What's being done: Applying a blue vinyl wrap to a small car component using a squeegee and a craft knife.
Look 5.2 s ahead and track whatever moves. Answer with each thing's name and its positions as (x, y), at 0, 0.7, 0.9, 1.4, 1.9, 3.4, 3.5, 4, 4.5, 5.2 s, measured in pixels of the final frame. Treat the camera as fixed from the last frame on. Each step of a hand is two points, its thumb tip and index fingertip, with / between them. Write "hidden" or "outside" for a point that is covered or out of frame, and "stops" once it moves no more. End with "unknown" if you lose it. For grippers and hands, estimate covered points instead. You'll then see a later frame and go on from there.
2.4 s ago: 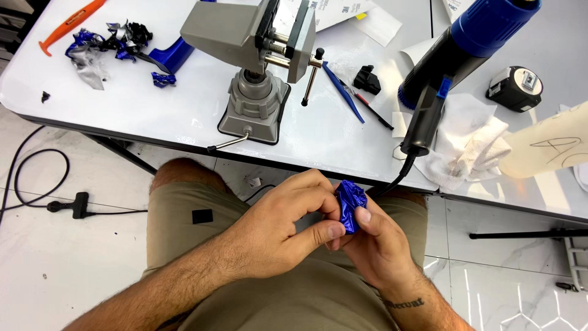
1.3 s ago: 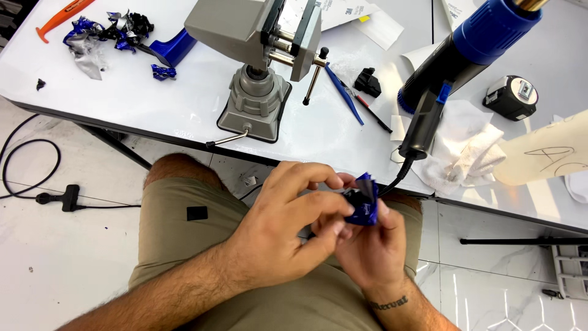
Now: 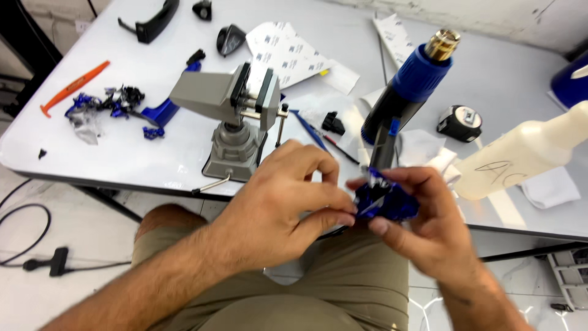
small car part wrapped in blue vinyl: (384, 200) outside outside (542, 12) (422, 173) (394, 221) (386, 217) (381, 223) (374, 229) (376, 224)
left hand: (353, 214)/(352, 208) outside outside (483, 38)/(488, 32) (408, 169)/(386, 171) (369, 200)/(391, 195) (394, 256)/(395, 209) (375, 202)/(371, 208) (362, 245)/(366, 226) (366, 218)/(357, 218)
right hand: (376, 226)/(388, 181) outside (506, 0)/outside (504, 53)/outside (413, 195)/(388, 177) (394, 245)/(373, 194) (392, 241)/(374, 197) (375, 244)/(369, 228) (366, 256)/(361, 245) (372, 248)/(364, 237)

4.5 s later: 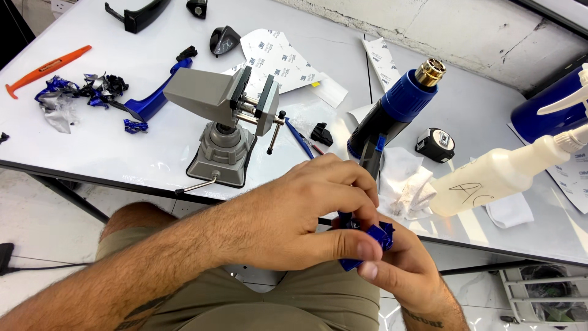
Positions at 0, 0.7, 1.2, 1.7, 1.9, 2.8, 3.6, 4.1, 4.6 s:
small car part wrapped in blue vinyl: (375, 239) (375, 234) (371, 244) (355, 254) (318, 254) (280, 254) (274, 255) (276, 254) (271, 253)
left hand: (375, 253)/(371, 235) (370, 227)/(361, 227) (379, 234)/(373, 236) (334, 301)/(333, 212) (312, 281)/(308, 224) (282, 276)/(285, 229) (278, 277)/(273, 230) (282, 273)/(275, 230) (282, 269)/(271, 233)
right hand: (363, 265)/(357, 254) (368, 257)/(358, 246) (366, 261)/(357, 252) (338, 272)/(335, 214) (301, 271)/(316, 217) (293, 262)/(294, 261) (289, 271)/(290, 264) (294, 261)/(288, 248) (285, 261)/(281, 252)

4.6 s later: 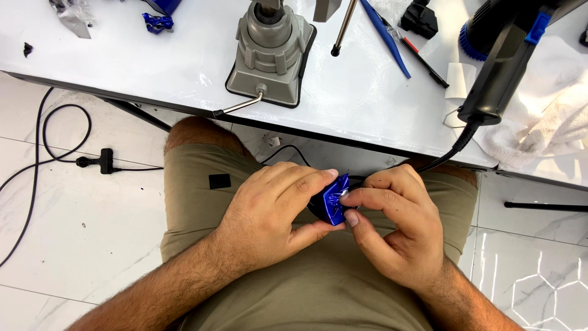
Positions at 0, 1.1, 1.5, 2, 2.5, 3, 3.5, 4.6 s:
small car part wrapped in blue vinyl: (332, 200) (352, 190) (348, 201) (347, 193) (349, 204) (356, 188) (358, 204) (417, 182)
left hand: (345, 222)/(332, 175) (330, 200)/(334, 200) (300, 199)/(319, 213) (333, 209)/(326, 204) (320, 209)/(329, 228) (340, 213)/(340, 189) (332, 219)/(321, 219) (382, 199)/(381, 208)
right hand: (350, 211)/(345, 199) (355, 213)/(341, 167) (344, 225)/(333, 177) (350, 212)/(341, 170) (355, 219)/(327, 186) (348, 213)/(351, 167) (336, 225)/(365, 173) (413, 203)/(388, 155)

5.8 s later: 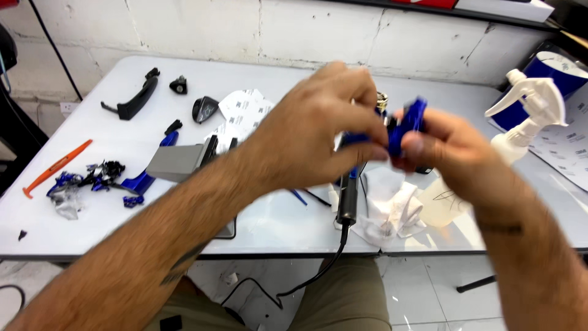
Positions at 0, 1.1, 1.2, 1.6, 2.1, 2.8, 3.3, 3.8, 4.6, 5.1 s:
small car part wrapped in blue vinyl: (401, 131) (332, 230) (333, 231) (332, 237) (318, 255) (318, 257) (318, 269) (276, 321) (217, 313) (222, 315)
blue stick squeegee: (299, 197) (299, 197) (299, 197) (299, 197) (299, 197) (299, 197) (299, 197) (299, 197) (281, 191) (284, 179)
left hand: (385, 156)/(380, 145) (313, 242)/(304, 246) (315, 244)/(301, 250) (319, 257)/(306, 260) (301, 274)/(308, 263) (305, 260)/(299, 260) (305, 272)/(300, 272) outside/(274, 319) outside/(218, 299) outside/(225, 300)
right hand: (406, 143)/(385, 140) (339, 237)/(317, 236) (340, 240)/(320, 237) (340, 252)/(314, 243) (333, 253)/(315, 269) (325, 263)/(316, 279) (325, 272)/(314, 292) (288, 320)/(279, 330) (295, 207)/(295, 193) (296, 197)/(284, 191)

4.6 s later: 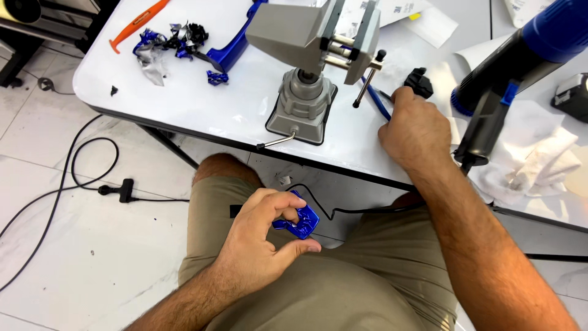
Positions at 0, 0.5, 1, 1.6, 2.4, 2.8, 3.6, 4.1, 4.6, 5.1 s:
small car part wrapped in blue vinyl: (300, 219) (303, 221) (318, 253) (325, 266) (326, 270) (323, 270) (321, 270) (318, 268) (321, 273) (323, 271)
blue stick squeegee: (379, 102) (391, 89) (476, 255) (421, 257) (358, 254) (352, 252) (340, 262) (361, 270) (372, 267) (363, 270)
left hand: (320, 249)/(303, 205) (318, 247)/(309, 208) (329, 280)/(329, 239) (340, 302)/(337, 251) (349, 304)/(334, 258) (347, 305)/(333, 257) (348, 301)/(330, 257) (344, 300)/(328, 254) (334, 296)/(328, 246) (337, 280)/(324, 250)
right hand: (395, 127)/(398, 108) (406, 113)/(393, 102) (496, 297)/(505, 302) (434, 282)/(414, 287) (369, 283)/(363, 275) (361, 281)/(357, 276) (352, 291)/(353, 284) (368, 281)/(371, 268) (370, 292)/(371, 279) (363, 307)/(369, 292)

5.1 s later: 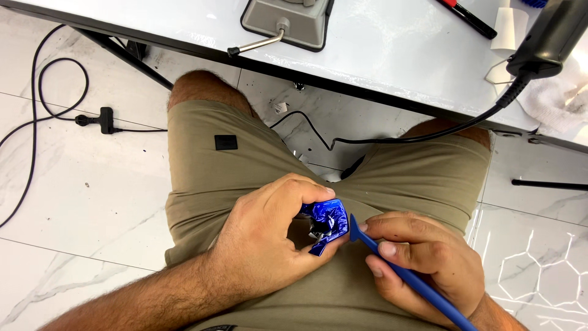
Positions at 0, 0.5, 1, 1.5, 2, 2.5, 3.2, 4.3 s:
small car part wrapped in blue vinyl: (325, 222) (326, 223) (324, 220) (337, 226) (340, 236) (357, 239) (364, 207) (355, 211)
blue stick squeegee: (421, 288) (416, 286) (410, 282) (453, 260) (453, 299) (404, 251) (394, 244) (391, 244)
left hand: (343, 232)/(327, 198) (340, 235)/(324, 197) (338, 228)/(320, 195) (353, 246)/(345, 202) (346, 253)/(354, 217) (367, 268)/(378, 206) (349, 222)/(350, 211) (342, 228)/(344, 224)
right hand: (374, 262)/(383, 248) (368, 254)/(381, 248) (360, 243)/(379, 245) (425, 259)/(398, 228) (394, 285)/(401, 274) (378, 273)/(358, 203) (352, 244)/(367, 178) (354, 246)/(357, 188)

